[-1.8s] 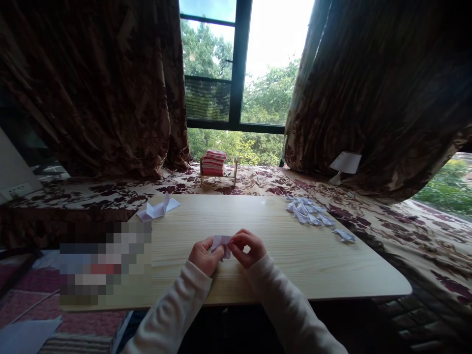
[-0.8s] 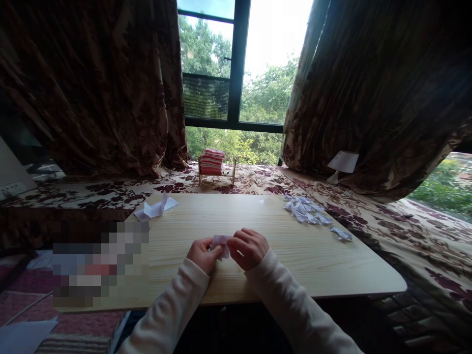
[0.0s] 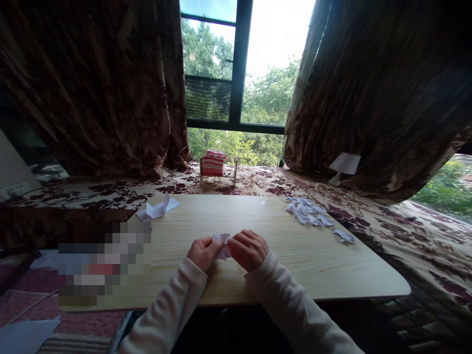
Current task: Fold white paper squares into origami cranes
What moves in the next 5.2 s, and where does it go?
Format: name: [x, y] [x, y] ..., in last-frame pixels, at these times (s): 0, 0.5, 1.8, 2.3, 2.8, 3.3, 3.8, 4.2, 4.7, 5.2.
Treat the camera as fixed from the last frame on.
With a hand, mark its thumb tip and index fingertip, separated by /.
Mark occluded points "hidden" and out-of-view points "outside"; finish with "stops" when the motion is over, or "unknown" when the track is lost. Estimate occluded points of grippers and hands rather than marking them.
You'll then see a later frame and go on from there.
right hand: [230, 244]/[228, 247] [230, 243]/[227, 248] [230, 240]/[228, 247] [232, 239]/[230, 244] [230, 241]/[229, 238] [228, 252]/[225, 239] [229, 246]/[227, 240] [230, 247]/[227, 240] [230, 244]/[229, 247] [232, 245]/[230, 247]

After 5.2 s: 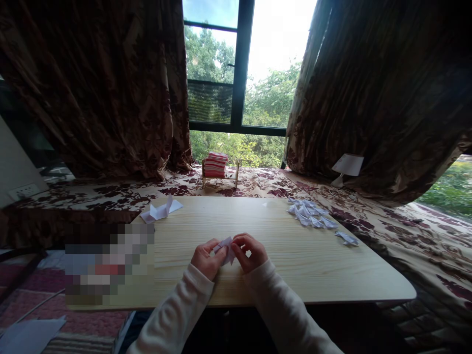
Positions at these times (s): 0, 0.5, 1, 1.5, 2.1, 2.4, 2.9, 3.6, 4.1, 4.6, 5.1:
left hand: [229, 247]/[229, 255] [229, 250]/[229, 255] [231, 251]/[231, 255] [228, 249]/[229, 254] [231, 252]/[230, 261] [226, 242]/[227, 244] [228, 244]/[230, 245] [234, 250]/[233, 256] [237, 253]/[237, 259] [239, 255]/[237, 264] [227, 241]/[230, 240]

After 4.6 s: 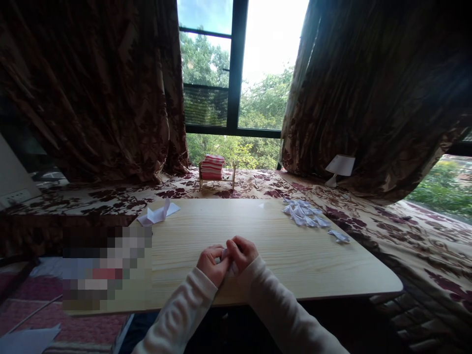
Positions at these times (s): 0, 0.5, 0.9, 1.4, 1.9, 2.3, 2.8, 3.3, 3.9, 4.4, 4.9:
partly folded white origami paper: [227, 258] [224, 246] [223, 249] [227, 255] [226, 243] [224, 237] [229, 241] [222, 241] stops
left hand: [236, 256]/[234, 264] [224, 242]/[227, 241] [227, 247]/[229, 248] [236, 255]/[235, 263] [223, 241]/[228, 247] [225, 243]/[226, 248] [229, 247]/[228, 244] [218, 239]/[223, 251] [217, 241]/[222, 249] [220, 243]/[222, 250] [220, 244]/[222, 254]
right hand: [229, 241]/[231, 253] [230, 240]/[231, 247] [228, 243]/[231, 252] [230, 240]/[231, 252] [233, 237]/[232, 243] [226, 246]/[228, 254] [233, 239]/[231, 242] [228, 247]/[221, 244] [225, 248]/[219, 253] [226, 248]/[222, 250] [227, 248]/[223, 251]

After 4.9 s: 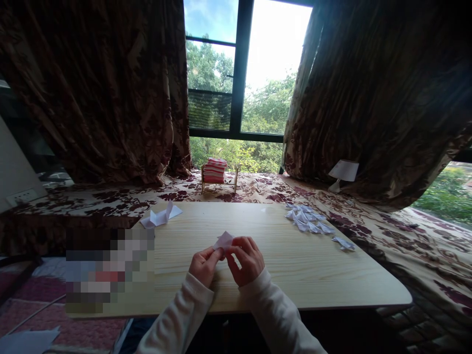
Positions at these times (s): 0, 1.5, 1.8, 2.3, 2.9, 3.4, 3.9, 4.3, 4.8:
partly folded white origami paper: [224, 243] [224, 240] [225, 241] [223, 243] [225, 242] [230, 242] [228, 251] stops
left hand: [223, 248]/[225, 259] [228, 251]/[228, 253] [229, 251]/[229, 252] [228, 250]/[228, 253] [228, 252]/[228, 254] [228, 251]/[224, 246] [226, 248]/[227, 248] [228, 250]/[228, 249] [224, 248]/[224, 247]
right hand: [230, 252]/[226, 255] [231, 246]/[232, 253] [229, 248]/[230, 255] [231, 247]/[228, 256] [232, 248]/[231, 254] [235, 248]/[235, 253] [235, 255]/[236, 260] [237, 253]/[234, 255] [233, 255]/[231, 257]

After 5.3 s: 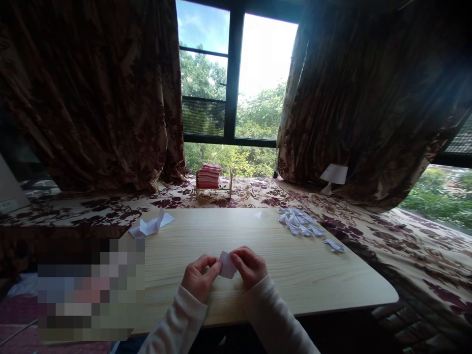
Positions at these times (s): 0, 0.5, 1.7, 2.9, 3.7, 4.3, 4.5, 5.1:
partly folded white origami paper: [227, 265] [220, 261] [219, 274] [218, 270] [220, 269] [220, 265] [221, 267] [228, 265]
left hand: [223, 262]/[222, 268] [218, 258]/[220, 256] [218, 262]/[222, 271] [217, 260]/[222, 262] [222, 263]/[223, 264] [219, 260]/[220, 259] [220, 262]/[222, 261] [222, 266]/[221, 269]
right hand: [233, 256]/[231, 259] [229, 259]/[229, 262] [228, 268]/[219, 266] [228, 266]/[224, 269] [229, 265]/[228, 269] [233, 261]/[229, 262] [231, 263]/[228, 267] [241, 258]/[234, 253]

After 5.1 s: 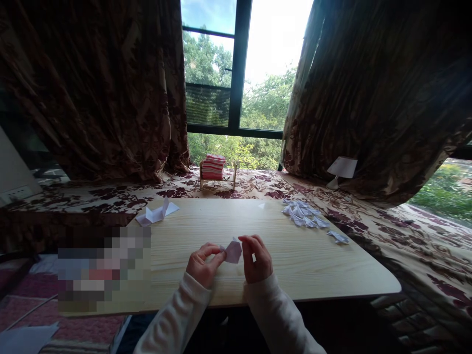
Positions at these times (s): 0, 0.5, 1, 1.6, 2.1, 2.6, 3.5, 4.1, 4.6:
partly folded white origami paper: [232, 252] [223, 240] [226, 243] [226, 242] [227, 244] stops
left hand: [227, 253]/[226, 256] [215, 242]/[215, 248] [221, 247]/[223, 250] [221, 247]/[223, 248] [223, 249]/[224, 250] [224, 250]/[227, 254] [231, 255]/[230, 262] [226, 252]/[227, 256] [228, 253]/[228, 257]
right hand: [246, 245]/[239, 241] [238, 253]/[228, 244] [235, 256]/[226, 251] [230, 255]/[224, 252] [233, 252]/[228, 251] [234, 250]/[231, 250] [235, 249]/[234, 251] [238, 247]/[239, 242] [234, 247]/[232, 249]

